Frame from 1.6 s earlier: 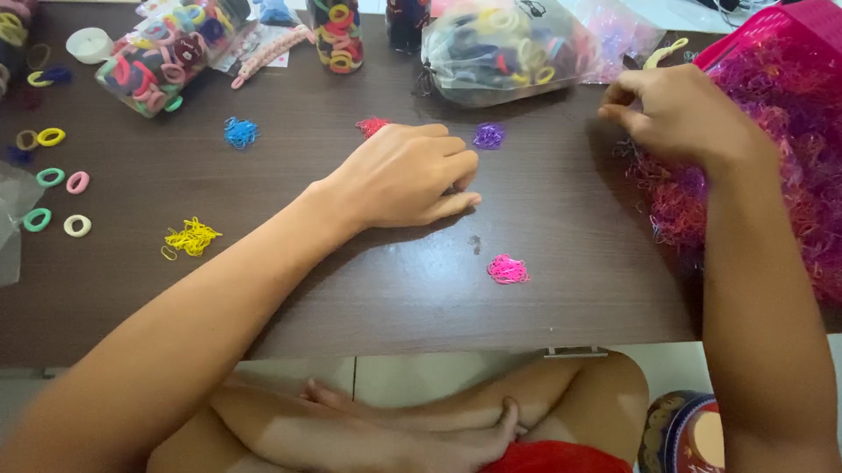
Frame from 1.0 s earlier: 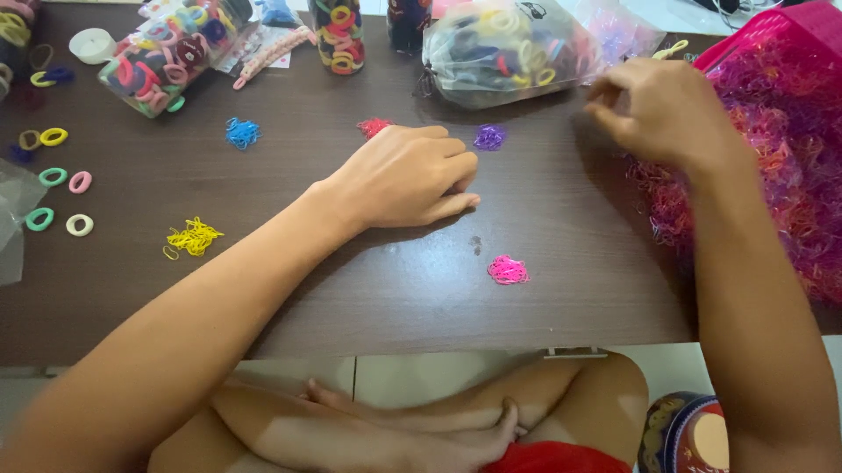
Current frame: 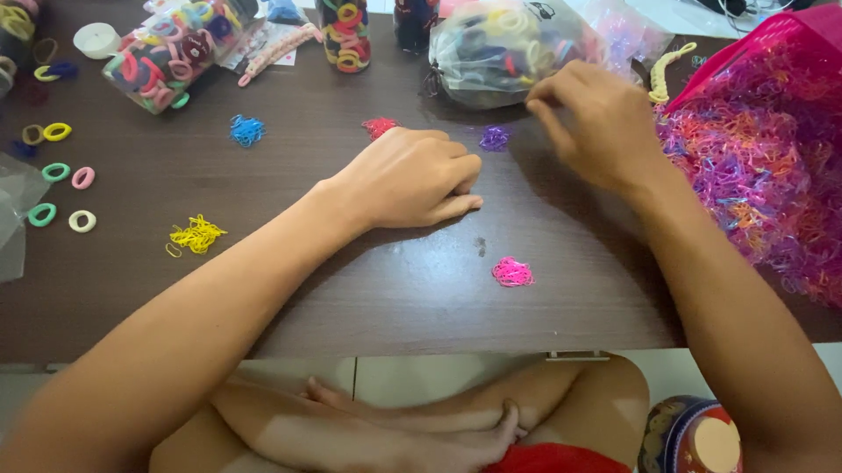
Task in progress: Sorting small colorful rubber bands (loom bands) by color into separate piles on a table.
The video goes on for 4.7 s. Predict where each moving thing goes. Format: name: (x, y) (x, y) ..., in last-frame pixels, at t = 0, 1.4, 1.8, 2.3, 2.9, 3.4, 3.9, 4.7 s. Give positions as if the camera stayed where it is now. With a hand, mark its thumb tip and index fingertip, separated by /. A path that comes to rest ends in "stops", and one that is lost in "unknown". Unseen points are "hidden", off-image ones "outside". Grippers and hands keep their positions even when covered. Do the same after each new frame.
yellow rubber band: hidden hidden hidden (615, 145) (506, 184) (351, 107) (179, 215) hidden
left hand: (474, 197)/(446, 186) (498, 189)/(488, 186) (516, 228)/(492, 227) (516, 227)/(495, 223) (504, 178)/(486, 167) (333, 106)/(316, 105) (164, 220)/(160, 223) (516, 440)/(544, 373)
right hand: (538, 99)/(542, 97) (627, 99)/(615, 85) (641, 153)/(634, 141) (621, 143)/(633, 129) (516, 188)/(520, 169) (527, 167)/(530, 145) (529, 164)/(534, 140) (640, 119)/(626, 107)

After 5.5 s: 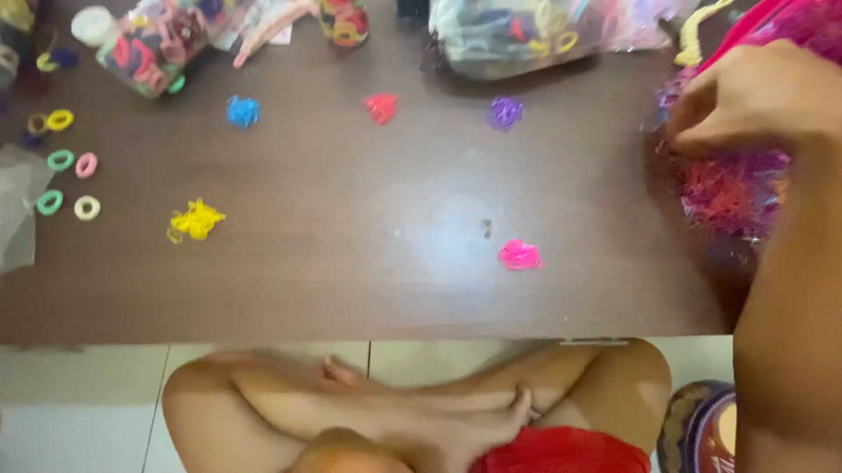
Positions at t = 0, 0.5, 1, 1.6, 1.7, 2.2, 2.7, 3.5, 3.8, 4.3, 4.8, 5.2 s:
small purple rubber band: hidden hidden hidden hidden hidden (631, 146) (577, 139) hidden hidden hidden hidden hidden
right hand: (687, 152)/(677, 139) (682, 154)/(669, 134) (693, 127)/(667, 117) (659, 150)/(655, 132) (659, 149)/(654, 137) (654, 153)/(647, 143) (590, 143)/(587, 132) (668, 162)/(658, 139) (675, 155)/(664, 147) (676, 163)/(661, 154) (665, 153)/(652, 146) (629, 153)/(621, 137)

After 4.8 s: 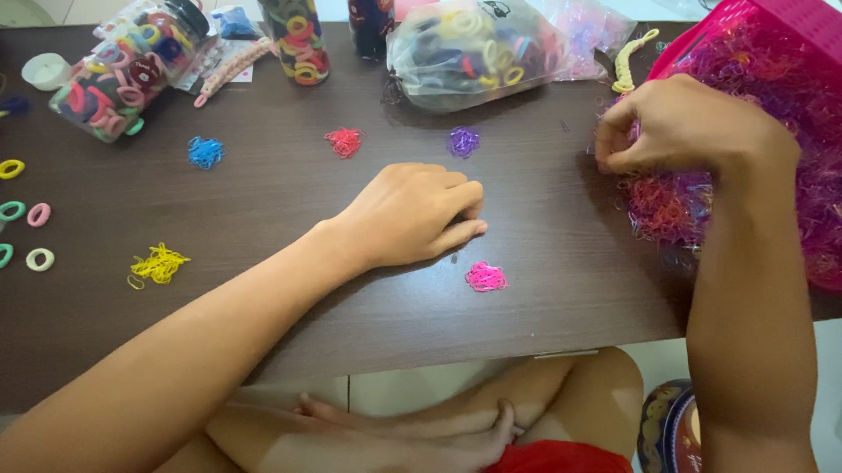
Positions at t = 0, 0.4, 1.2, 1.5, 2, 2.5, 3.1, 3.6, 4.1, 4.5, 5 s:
pink rubber band: hidden (573, 164) (573, 165) (573, 173) (573, 177) (504, 267) (472, 267) stops
left hand: (476, 225)/(461, 215) (477, 224)/(460, 215) (477, 225)/(458, 216) (477, 225)/(460, 216) (477, 227)/(460, 216) (474, 228)/(461, 213) (482, 245)/(460, 218) stops
right hand: (622, 167)/(610, 161) (589, 168)/(582, 154) (593, 165)/(579, 153) (590, 168)/(580, 154) (597, 177)/(590, 161) (528, 256)/(512, 258) (597, 110)/(588, 98) (591, 139)/(589, 129) (614, 140)/(609, 126) (626, 141)/(612, 125) (621, 157)/(605, 143)

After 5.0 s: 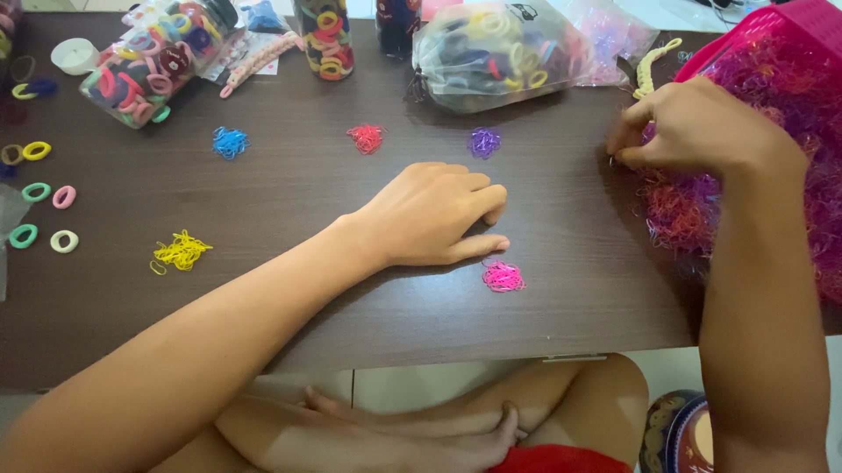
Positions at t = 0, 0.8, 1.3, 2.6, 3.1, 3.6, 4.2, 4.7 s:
blue rubber band: (612, 159) (613, 151) (614, 144) (284, 98) hidden hidden hidden hidden
left hand: (502, 241)/(478, 216) (501, 240)/(477, 217) (501, 242)/(479, 218) (250, 93)/(247, 78) (212, 102)/(193, 81) (468, 199)/(464, 214) (491, 218)/(465, 224) (490, 219)/(464, 225)
right hand: (636, 162)/(621, 148) (634, 154)/(621, 143) (633, 146)/(619, 138) (539, 171)/(532, 143) (570, 140)/(563, 116) (642, 144)/(631, 129) (669, 135)/(652, 115) (637, 153)/(632, 140)

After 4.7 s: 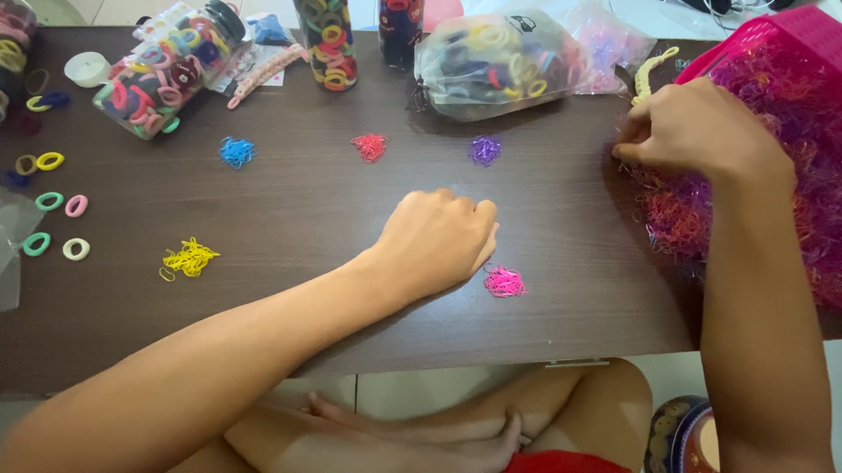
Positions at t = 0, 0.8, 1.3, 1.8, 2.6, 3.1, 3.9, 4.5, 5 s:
red rubber band: hidden hidden (617, 158) (516, 166) (385, 121) hidden hidden hidden hidden
purple rubber band: hidden hidden hidden hidden hidden hidden (593, 140) (533, 142) hidden
left hand: (490, 223)/(464, 229) (490, 222)/(464, 228) (491, 223)/(464, 230) (499, 196)/(497, 159) (384, 113)/(376, 103) (336, 121)/(336, 114) (436, 132)/(425, 132) (434, 144)/(420, 140) (440, 158)/(430, 153)
right hand: (636, 155)/(630, 142) (648, 155)/(635, 145) (635, 161)/(632, 150) (535, 174)/(528, 162) (545, 156)/(540, 111) (625, 100)/(614, 87) (609, 145)/(609, 138) (548, 141)/(547, 129) (567, 95)/(559, 85)

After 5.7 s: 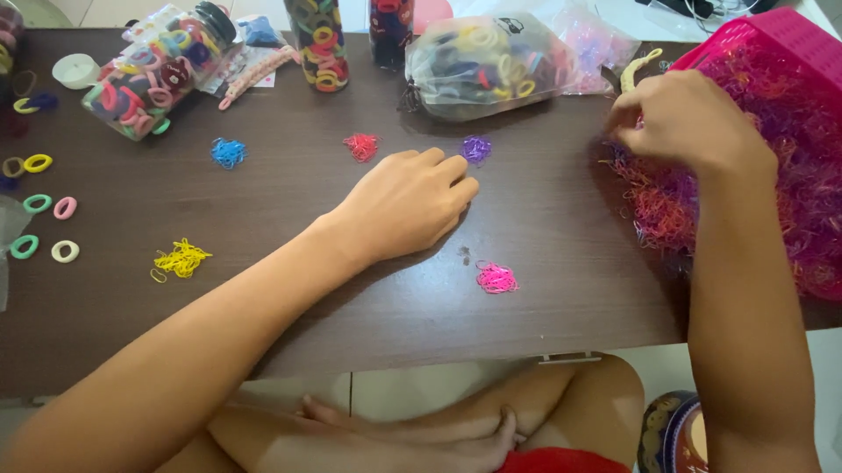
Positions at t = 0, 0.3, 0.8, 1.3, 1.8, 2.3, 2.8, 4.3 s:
yellow rubber band: hidden (602, 164) (587, 130) (499, 176) (491, 168) (167, 234) (171, 240) hidden
left hand: (460, 198)/(450, 194) (459, 200)/(451, 195) (460, 198)/(451, 194) (490, 184)/(487, 167) (470, 172)/(470, 160) (157, 235)/(158, 225) (160, 245)/(161, 231) (482, 212)/(475, 208)
right hand: (636, 139)/(616, 127) (625, 169)/(616, 163) (595, 131)/(589, 126) (504, 179)/(505, 170) (505, 172)/(504, 154) (512, 159)/(505, 137) (514, 155)/(512, 139) (656, 120)/(642, 107)

